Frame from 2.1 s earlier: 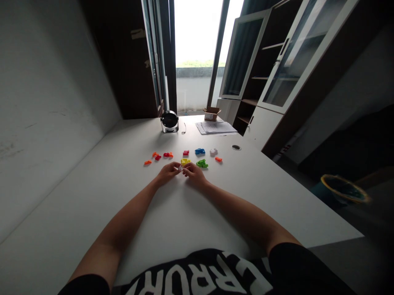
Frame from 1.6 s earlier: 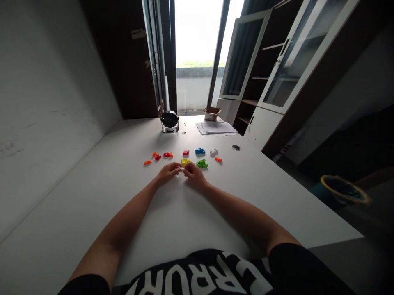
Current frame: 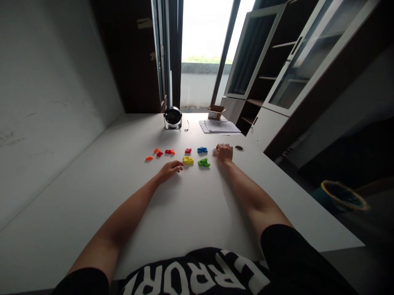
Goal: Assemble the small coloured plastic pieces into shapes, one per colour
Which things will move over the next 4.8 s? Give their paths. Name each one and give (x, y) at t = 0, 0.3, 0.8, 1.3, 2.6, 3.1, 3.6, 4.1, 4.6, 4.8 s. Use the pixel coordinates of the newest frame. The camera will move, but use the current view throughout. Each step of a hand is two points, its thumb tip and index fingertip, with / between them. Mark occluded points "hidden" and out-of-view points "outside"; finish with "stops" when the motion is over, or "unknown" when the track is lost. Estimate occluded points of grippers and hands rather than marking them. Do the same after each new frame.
orange plastic piece: (172, 152) (172, 152) (172, 152) hidden (181, 162) stops
left hand: (182, 168)/(184, 167) (181, 167)/(184, 167) (169, 159)/(170, 154) (173, 157)/(174, 155) (180, 160)/(182, 160) (180, 161)/(183, 162) (181, 161)/(182, 163) (182, 164)/(184, 161) stops
right hand: (217, 150)/(217, 151) (213, 149)/(211, 150) (178, 170)/(178, 172) (177, 175)/(175, 177) (185, 165)/(185, 163) stops

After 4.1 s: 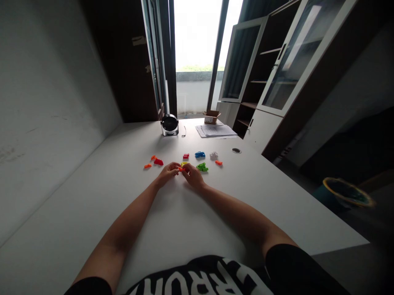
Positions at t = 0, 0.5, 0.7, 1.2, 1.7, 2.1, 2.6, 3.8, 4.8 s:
orange plastic piece: (180, 170) (181, 170) (181, 170) (181, 171) (181, 170) (181, 170) (181, 169) (215, 160) (215, 160)
right hand: (182, 170)/(183, 170) (182, 171)/(182, 171) (181, 171)/(182, 170) (182, 171)/(182, 170) (182, 171)/(182, 170) (183, 170)/(182, 169) (182, 171)/(182, 168) (214, 159)/(214, 158) (214, 160)/(214, 159)

